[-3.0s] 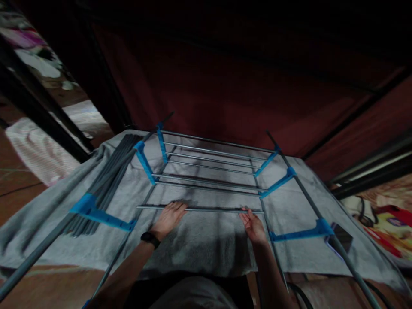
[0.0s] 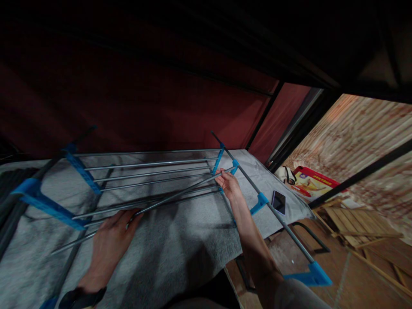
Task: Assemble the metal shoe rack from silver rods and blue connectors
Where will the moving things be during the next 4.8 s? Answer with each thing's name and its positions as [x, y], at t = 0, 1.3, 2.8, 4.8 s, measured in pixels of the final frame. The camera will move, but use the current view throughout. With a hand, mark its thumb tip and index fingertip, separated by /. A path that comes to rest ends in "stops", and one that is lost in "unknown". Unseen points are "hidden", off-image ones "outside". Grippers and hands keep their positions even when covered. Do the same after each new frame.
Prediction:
silver metal rod: [147, 209] [172, 181] [157, 179] [182, 176]
left hand: [139, 217]/[139, 212] [134, 193]/[135, 190] [132, 187]/[135, 183] unknown
right hand: [221, 172]/[224, 173] [232, 177]/[235, 170] [232, 174]/[233, 169] [203, 177]/[200, 171]

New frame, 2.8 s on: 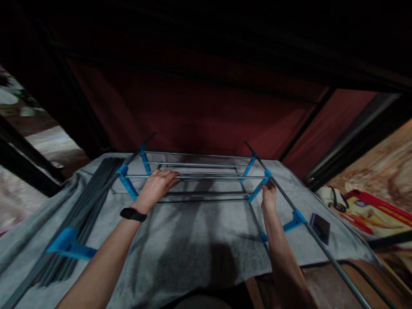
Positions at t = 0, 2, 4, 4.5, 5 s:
silver metal rod: [195, 177] [214, 177] [191, 175] [195, 176] [195, 177]
right hand: [263, 183]/[265, 178] [234, 182]/[231, 175] [236, 179]/[231, 174] stops

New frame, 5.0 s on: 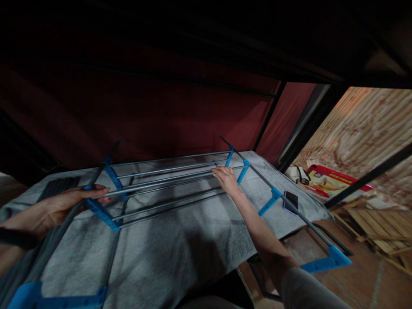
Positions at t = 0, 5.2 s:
silver metal rod: [171, 182] [193, 180]

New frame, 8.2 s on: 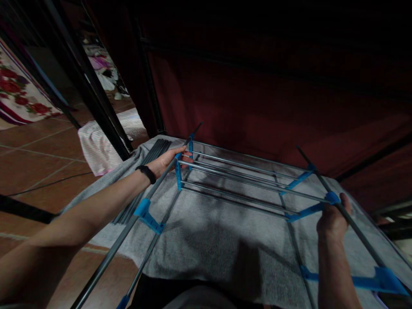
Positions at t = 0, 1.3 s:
right hand: [325, 204]/[341, 194] [323, 205]/[332, 194]

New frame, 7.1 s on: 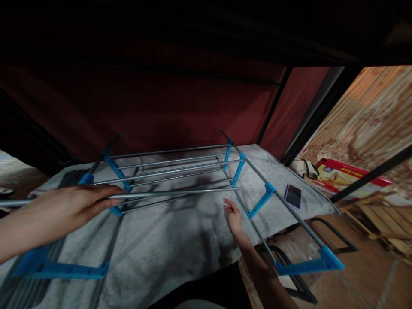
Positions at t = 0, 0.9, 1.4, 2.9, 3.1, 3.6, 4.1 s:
silver metal rod: hidden [195, 199] [200, 197] [188, 218] [183, 220] [178, 219] [179, 221]
right hand: [226, 207]/[227, 203] [246, 192]/[244, 191] [246, 193]/[242, 193] [235, 204]/[237, 202] [236, 202]/[237, 200] [239, 195]/[239, 198] [241, 192]/[243, 191]

